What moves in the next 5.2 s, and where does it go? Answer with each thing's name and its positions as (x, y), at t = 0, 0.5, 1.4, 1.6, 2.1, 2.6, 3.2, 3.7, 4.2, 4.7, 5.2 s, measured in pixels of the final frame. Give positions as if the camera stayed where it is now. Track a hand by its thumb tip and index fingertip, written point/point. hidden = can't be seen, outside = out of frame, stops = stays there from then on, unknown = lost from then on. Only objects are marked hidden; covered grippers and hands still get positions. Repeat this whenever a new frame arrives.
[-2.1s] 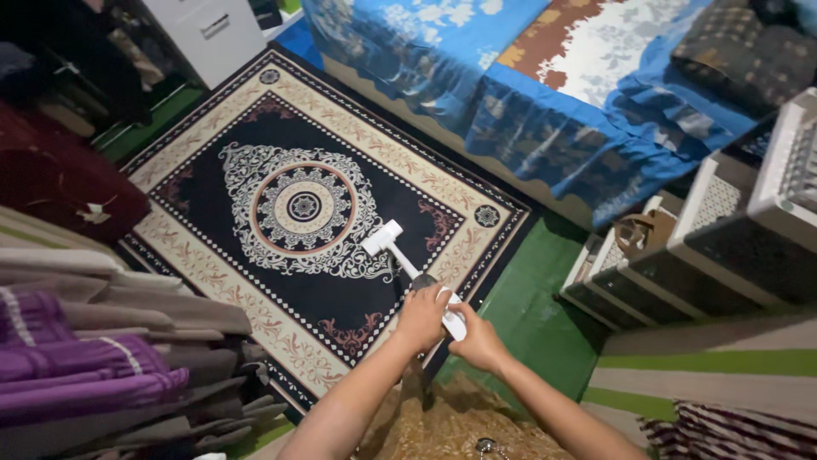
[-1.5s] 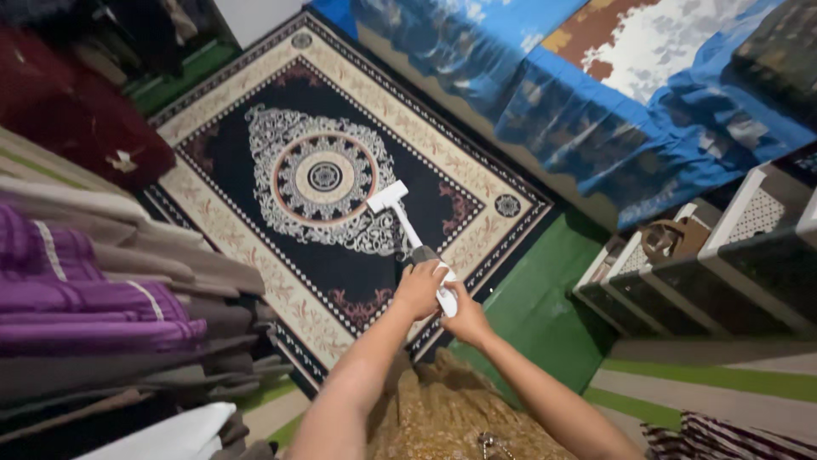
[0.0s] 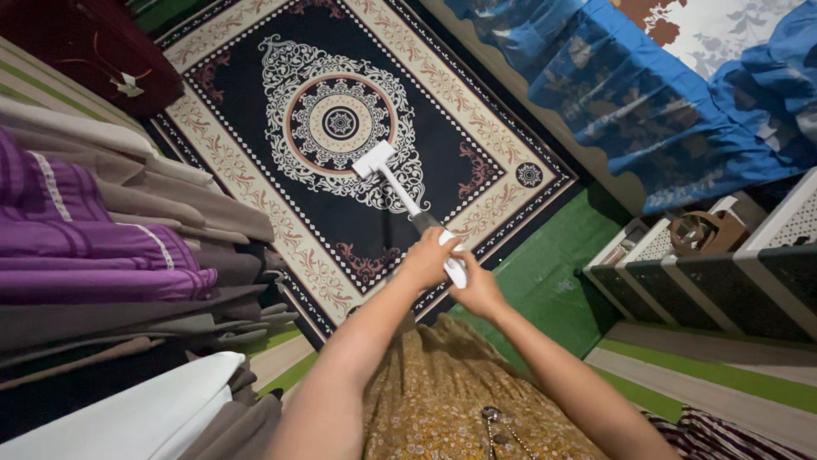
white stick vacuum cleaner: (421, 220) (426, 233) (407, 225) (395, 217) (395, 222) (379, 215) (418, 230) (401, 227) (419, 219) (389, 207) (369, 229)
left hand: (451, 271)/(459, 242) (459, 285)/(468, 254) (443, 276)/(446, 247) (431, 266)/(437, 234) (435, 267)/(437, 233) (417, 263)/(421, 225) (455, 274)/(461, 235) (438, 276)/(444, 238) (465, 266)/(460, 225) (429, 260)/(408, 217) (405, 266)/(393, 228)
right hand: (452, 289)/(455, 254) (468, 304)/(467, 267) (459, 290)/(450, 255) (442, 279)/(436, 244) (447, 280)/(440, 244) (426, 275)/(420, 240) (468, 285)/(462, 249) (447, 285)/(444, 255) (476, 266)/(471, 237) (445, 248)/(438, 216) (428, 274)/(419, 242)

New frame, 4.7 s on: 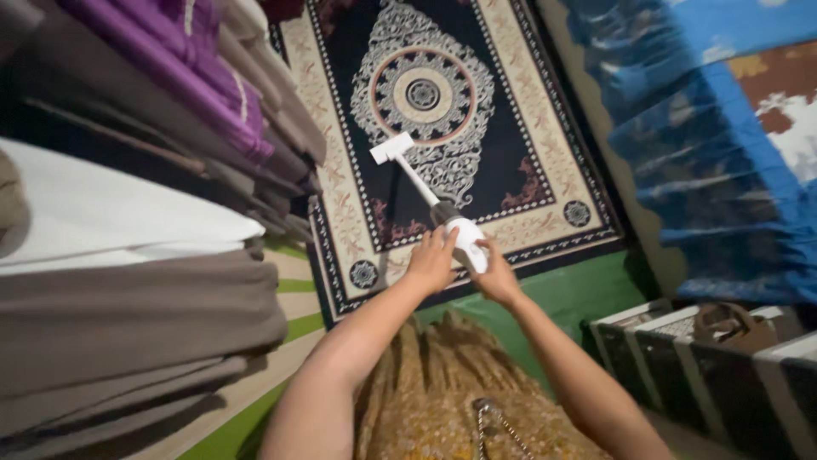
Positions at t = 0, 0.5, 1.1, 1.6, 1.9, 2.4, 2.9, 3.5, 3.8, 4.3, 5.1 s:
white stick vacuum cleaner: (442, 211) (413, 222) (431, 254) (412, 229) (420, 245) (392, 225) (419, 245) (409, 240) (416, 248) (398, 247) (420, 275)
left hand: (454, 276)/(455, 228) (428, 270)/(434, 231) (462, 309)/(480, 262) (432, 290)/(443, 249) (457, 290)/(459, 251) (417, 260)/(421, 234) (457, 296)/(462, 253) (447, 286)/(445, 241) (462, 297)/(457, 248) (432, 293)/(433, 251) (470, 320)/(464, 275)
right hand: (474, 273)/(481, 241) (447, 289)/(453, 255) (481, 325)/(481, 282) (450, 296)/(453, 262) (474, 309)/(470, 271) (434, 287)/(430, 253) (477, 311)/(469, 272) (465, 299)/(454, 262) (480, 307)/(466, 271) (450, 308)/(441, 272) (492, 331)/(476, 296)

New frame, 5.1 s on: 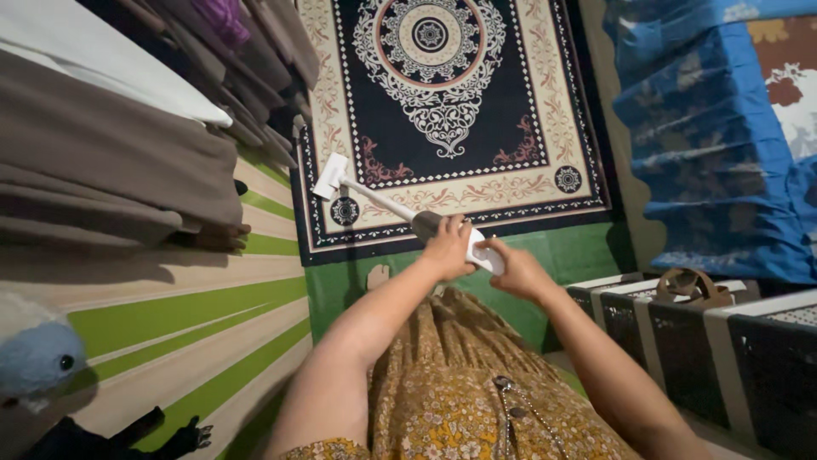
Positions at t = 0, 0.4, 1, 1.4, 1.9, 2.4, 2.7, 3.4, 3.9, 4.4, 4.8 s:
white stick vacuum cleaner: (423, 222) (453, 228) (423, 193) (423, 195) (438, 188) (442, 181) (452, 193) (445, 174) (454, 181) (462, 164) (452, 177)
left hand: (472, 271)/(468, 224) (492, 287)/(507, 241) (453, 249)/(463, 204) (454, 253)/(464, 208) (468, 241)/(483, 199) (465, 229)/(480, 194) (474, 244)/(494, 208) (459, 221)/(474, 192) (462, 222)/(484, 198) (453, 223)/(464, 184) (454, 235)/(450, 187)
right hand: (494, 281)/(480, 245) (514, 302)/(506, 261) (472, 258)/(471, 220) (471, 261)/(469, 226) (486, 252)/(488, 216) (478, 243)/(482, 211) (490, 257)/(495, 222) (469, 241)/(477, 209) (480, 246)/(488, 213) (499, 228)/(511, 197) (507, 248)/(513, 211)

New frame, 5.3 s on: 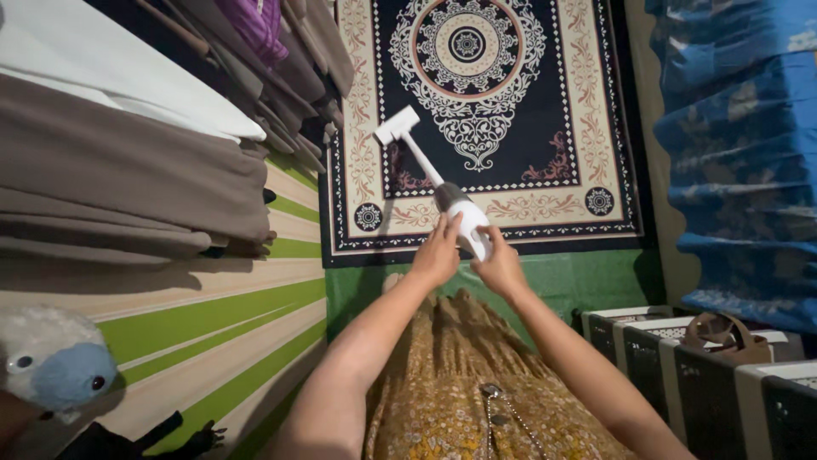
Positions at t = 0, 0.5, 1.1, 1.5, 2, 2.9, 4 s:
white stick vacuum cleaner: (447, 195) (475, 211) (464, 207) (489, 219) (495, 202) (511, 214) (535, 242)
left hand: (454, 252)/(456, 212) (490, 273)/(511, 231) (477, 255)/(493, 222) (500, 277)/(521, 237) outside (557, 278)/(538, 241) (569, 285)/(552, 279)
right hand: (476, 262)/(482, 229) (516, 284)/(520, 247) (491, 272)/(498, 240) (521, 290)/(527, 256) (525, 269)/(532, 238) (530, 270)/(543, 248) (544, 313)/(566, 283)

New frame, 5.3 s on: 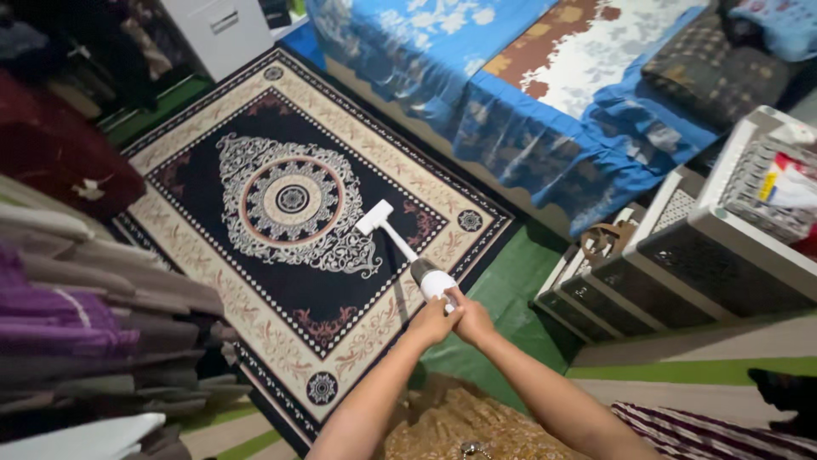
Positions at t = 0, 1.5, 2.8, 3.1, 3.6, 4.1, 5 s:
white stick vacuum cleaner: (421, 268) (456, 245) (483, 265) (475, 249) (491, 274) (488, 260) (507, 280)
left hand: (464, 309)/(444, 300) (470, 318)/(453, 315) (472, 329)/(452, 317) (475, 332)/(456, 321) (476, 335)/(457, 323) (482, 337)/(463, 326) (490, 342)/(471, 331)
right hand: (446, 313)/(445, 291) (476, 298)/(478, 271) (506, 316)/(511, 287) (490, 298)/(496, 274) (506, 329)/(515, 301) (502, 312)/(509, 287) (516, 334)/(525, 307)

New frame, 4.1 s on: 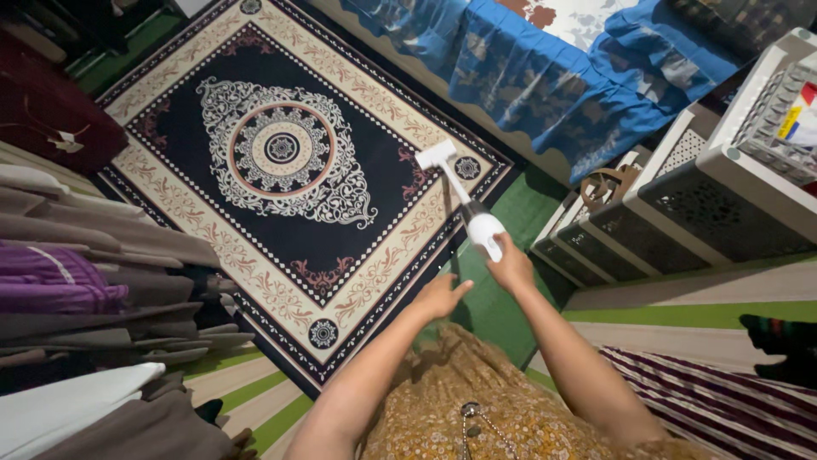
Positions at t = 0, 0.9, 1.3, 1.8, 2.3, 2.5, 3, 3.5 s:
white stick vacuum cleaner: (472, 210) (493, 227) (499, 229) (509, 229) (526, 204) (511, 208) (473, 234) (472, 234)
left hand: (471, 285)/(453, 277) (481, 289)/(462, 281) (485, 292)/(466, 284) (485, 295)/(467, 287) (489, 294)/(468, 287) (490, 295)/(470, 287) (476, 301)/(456, 298) (473, 302)/(454, 297)
right hand: (490, 260)/(496, 234) (505, 279)/(512, 252) (513, 282)/(518, 256) (525, 284)/(536, 258) (569, 269)/(584, 241) (550, 269)/(563, 241) (494, 290)/(500, 268) (496, 293)/(503, 268)

